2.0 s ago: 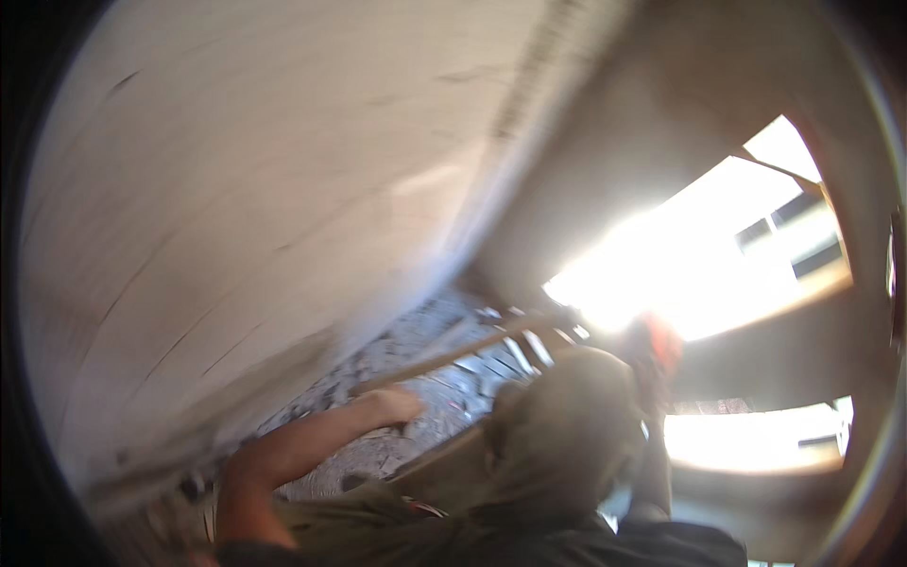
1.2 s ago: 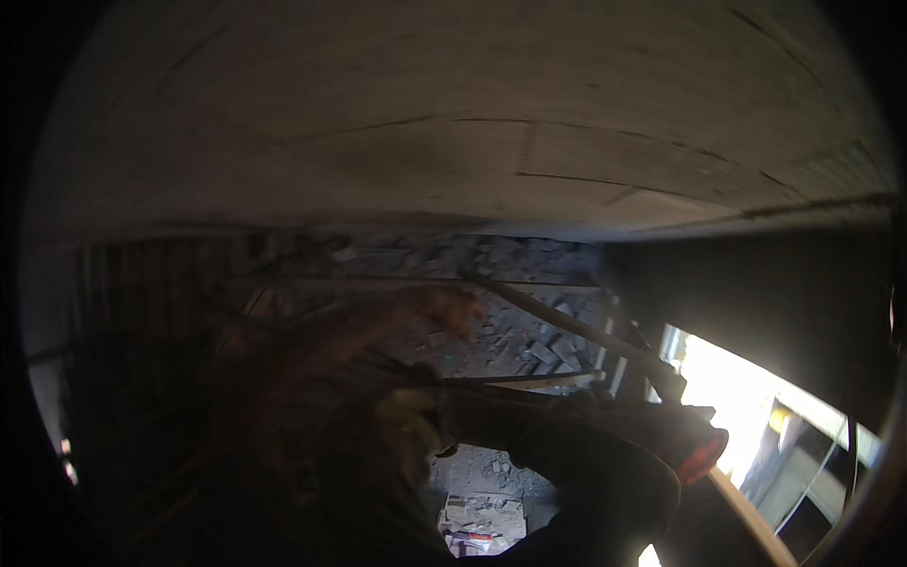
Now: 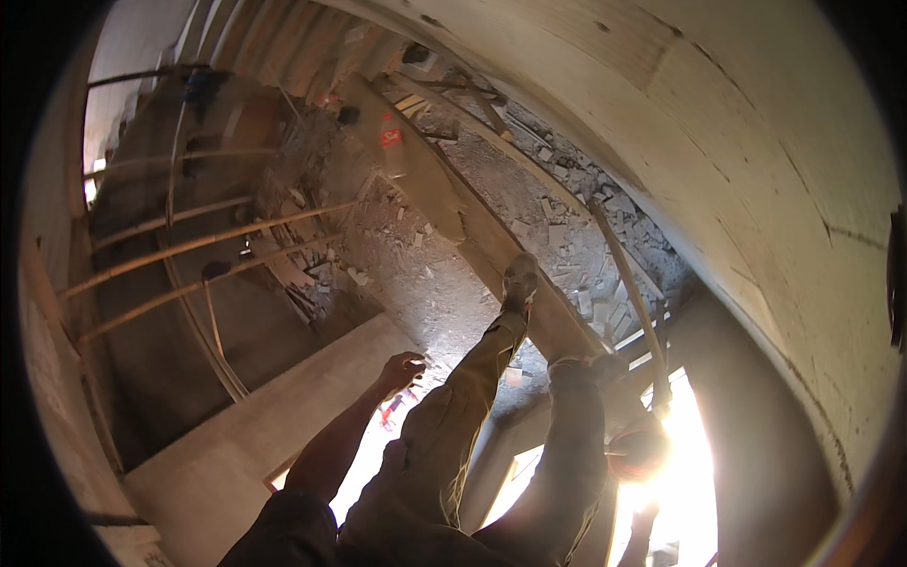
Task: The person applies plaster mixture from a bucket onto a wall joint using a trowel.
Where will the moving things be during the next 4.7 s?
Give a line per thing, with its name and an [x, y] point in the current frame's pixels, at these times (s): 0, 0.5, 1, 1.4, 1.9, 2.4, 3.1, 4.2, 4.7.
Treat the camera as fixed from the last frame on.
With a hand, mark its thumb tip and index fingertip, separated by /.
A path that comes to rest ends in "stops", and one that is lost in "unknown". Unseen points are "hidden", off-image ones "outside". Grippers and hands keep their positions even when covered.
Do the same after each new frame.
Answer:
orange plastic bucket: [639, 448] [652, 356] [345, 121] [237, 127] [286, 129] [287, 139] [339, 128] [337, 134] [334, 133]
pointed trowel with wooden handle: hidden hidden [332, 185] [238, 158] [271, 138] [295, 126] hidden [352, 116] [354, 144]
left hand: [426, 366]/[424, 358] [399, 370]/[402, 363] [371, 374]/[376, 369] [346, 339]/[357, 336] [323, 282]/[339, 281] [332, 152]/[325, 165] [328, 146]/[328, 143] [330, 154]/[325, 146] [319, 143]/[322, 140]
right hand: [654, 485]/[650, 491] [661, 397]/[657, 409] [355, 137]/[368, 147] [232, 127]/[247, 127] [281, 145]/[297, 137] [281, 143]/[297, 129] [352, 122]/[356, 115] [354, 117]/[358, 111] [357, 142]/[367, 139]

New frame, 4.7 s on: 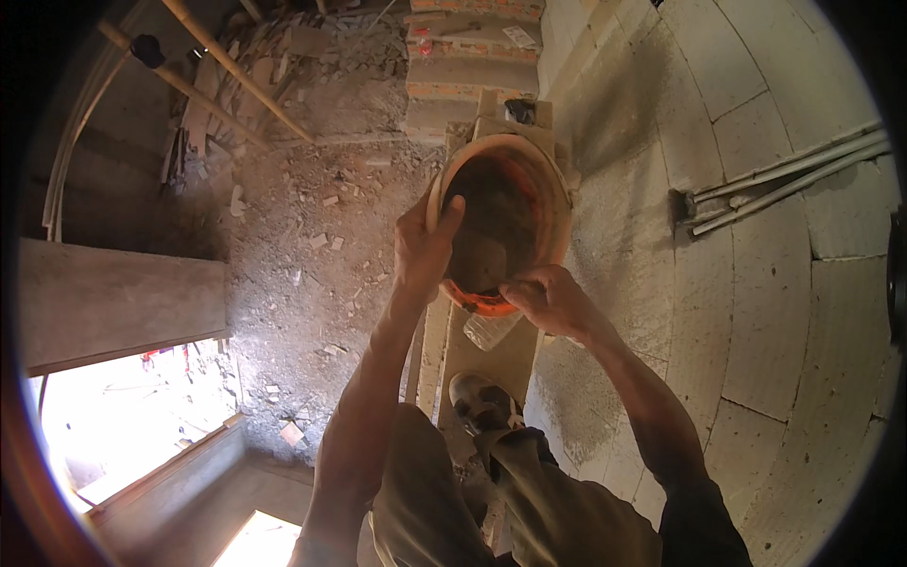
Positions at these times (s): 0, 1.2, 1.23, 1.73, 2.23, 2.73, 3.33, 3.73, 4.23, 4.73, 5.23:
orange plastic bucket: [499, 224] [453, 215] [456, 216] [503, 229] [508, 223] [472, 213] [463, 215] [469, 216] [472, 216] [471, 214] [498, 219]
pointed trowel with wooden handle: [489, 269] [788, 263] [789, 266] [571, 267] [531, 271] [535, 302] [764, 272] [701, 249] [723, 249] [758, 262] [570, 257]
left hand: [460, 199]/[458, 185] [379, 199]/[390, 197] [380, 198]/[391, 195] [457, 202]/[448, 200] [470, 196]/[461, 179] [402, 187]/[411, 191] [393, 186]/[403, 187] [398, 187]/[410, 185] [403, 189]/[414, 183] [401, 188]/[412, 186] [449, 190]/[451, 191]
right hand: [507, 290]/[511, 290] [785, 296]/[769, 306] [785, 303]/[768, 313] [611, 304]/[618, 301] [547, 289]/[555, 288] [569, 343]/[571, 335] [761, 307]/[751, 316] [709, 280]/[703, 290] [701, 282]/[712, 279] [748, 293]/[747, 303] [598, 308]/[604, 302]

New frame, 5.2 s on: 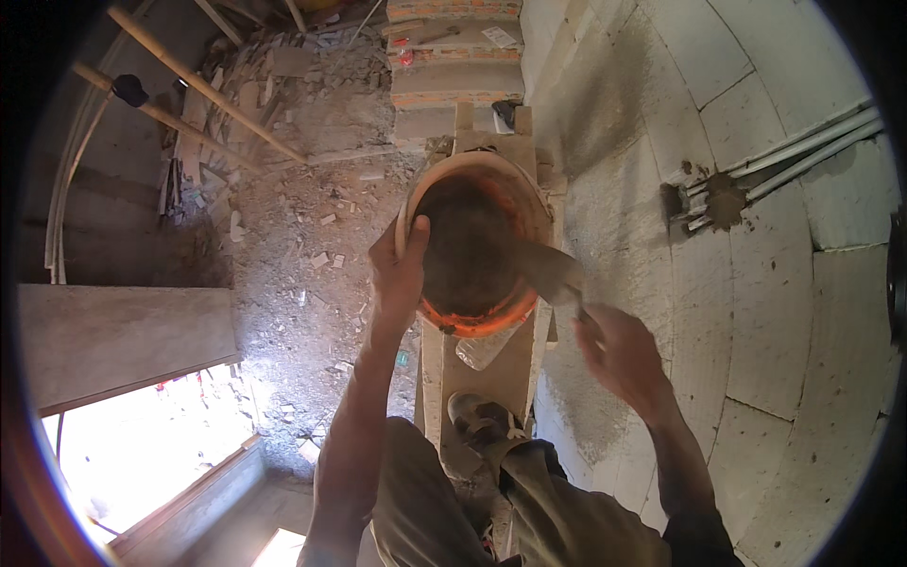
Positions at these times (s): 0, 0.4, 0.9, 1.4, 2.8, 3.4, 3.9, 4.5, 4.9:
orange plastic bucket: [475, 244] [477, 245] [476, 243] [449, 240] [453, 240] [456, 240] [452, 240] [459, 240] [477, 249]
pointed trowel with wooden handle: [553, 275] [498, 279] [499, 285] hidden [757, 226] [728, 236] [754, 209] [753, 263] [528, 267]
left hand: [421, 221]/[425, 219] [430, 223]/[431, 212] [413, 221]/[407, 218] [374, 218]/[388, 213] [376, 222]/[391, 216] [382, 220]/[393, 214] [378, 222]/[392, 215] [394, 219]/[400, 218] [429, 223]/[427, 214]
right hand: [584, 326]/[591, 318] [499, 289]/[508, 288] [523, 319]/[523, 318] [686, 313]/[677, 323] [741, 256]/[739, 265] [718, 277]/[715, 278] [747, 236]/[740, 248] [731, 317]/[723, 326] [544, 303]/[559, 299]

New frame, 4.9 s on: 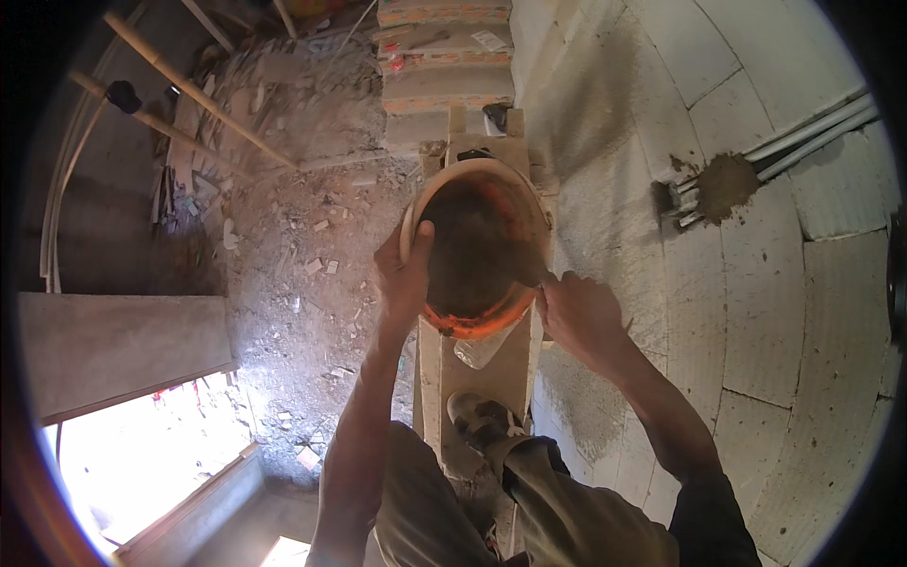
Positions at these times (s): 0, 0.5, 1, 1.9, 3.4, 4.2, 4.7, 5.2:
orange plastic bucket: [475, 248] [486, 249] [451, 240] [459, 243] [479, 248] [484, 247] [455, 237] [455, 242]
pointed trowel with wooden handle: [524, 265] [482, 296] [542, 307] [720, 254] [543, 256] [463, 274] [529, 321] [831, 229]
left hand: [427, 224]/[424, 215] [442, 221]/[430, 203] [376, 224]/[384, 226] [390, 224]/[402, 218] [431, 220]/[438, 231] [437, 215]/[443, 221] [380, 220]/[395, 216] [383, 218]/[399, 215]
right hand: [541, 299]/[556, 296] [510, 320]/[516, 322] [576, 359]/[581, 345] [729, 303]/[727, 303] [563, 298]/[576, 295] [483, 302]/[489, 301] [580, 369]/[579, 348] [823, 275]/[814, 280]

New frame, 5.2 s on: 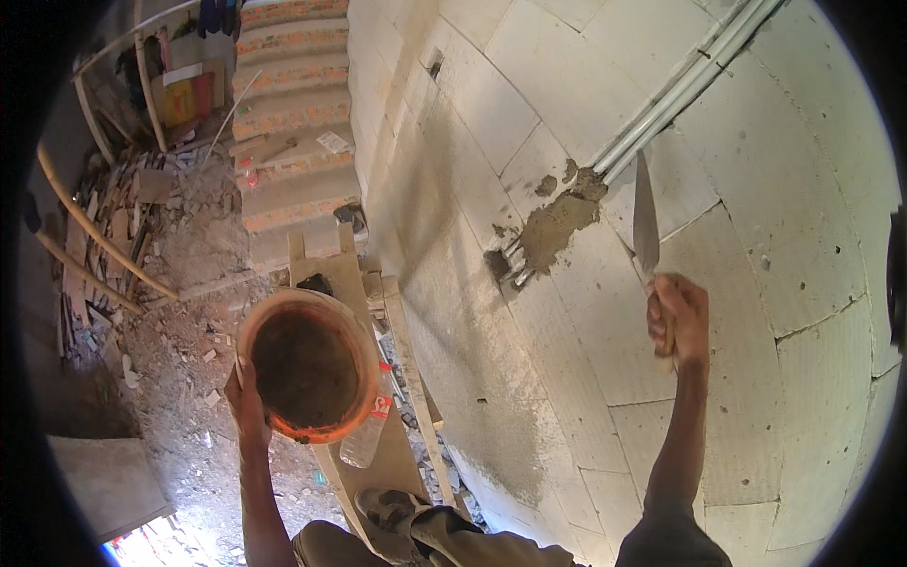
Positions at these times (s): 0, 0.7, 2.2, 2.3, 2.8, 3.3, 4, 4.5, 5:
orange plastic bucket: [308, 366] [325, 370] [324, 370] [325, 369] [322, 370] [326, 370] [327, 369] [314, 364] [311, 367]
pointed trowel with wooden handle: [648, 238] [519, 226] [589, 277] [544, 301] [371, 355] [368, 375] [337, 400] [394, 421] [657, 245]
left hand: [244, 358]/[258, 351] [276, 361]/[276, 352] [274, 361]/[281, 360] [273, 360]/[279, 359] [273, 358]/[283, 366] [280, 352]/[288, 362] [278, 353]/[290, 363] [251, 360]/[266, 368] [246, 360]/[262, 358]
right hand: [650, 283]/[643, 291] [531, 245]/[532, 258] [611, 301]/[604, 317] [570, 335]/[569, 345] [393, 387]/[402, 383] [379, 385]/[394, 383] [367, 424]/[372, 414] [465, 441]/[471, 430] [663, 282]/[656, 298]

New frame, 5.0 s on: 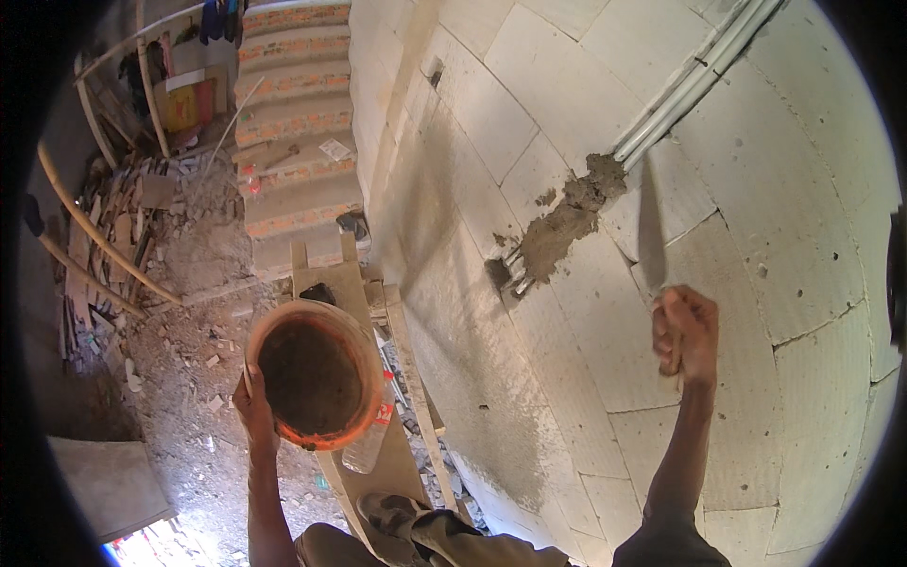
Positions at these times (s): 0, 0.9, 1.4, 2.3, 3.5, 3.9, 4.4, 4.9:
orange plastic bucket: [315, 374] [316, 375] [318, 375] [318, 376] [320, 373] [325, 375] [335, 376] [334, 379]
pointed trowel with wooden handle: [653, 255] [602, 228] [605, 241] [582, 256] [548, 315] [374, 360] [369, 337] [370, 387]
left hand: [251, 367]/[266, 365] [255, 367]/[269, 365] [258, 364]/[274, 371] [258, 366]/[273, 375] [267, 362]/[264, 358] [285, 370]/[278, 351] [301, 365]/[289, 343] [293, 365]/[281, 348]
right hand: [659, 292]/[653, 307] [594, 264]/[596, 276] [600, 281]/[606, 283] [576, 300]/[584, 302] [561, 368]/[568, 369] [397, 389]/[407, 384] [399, 374]/[397, 360] [376, 404]/[374, 396]

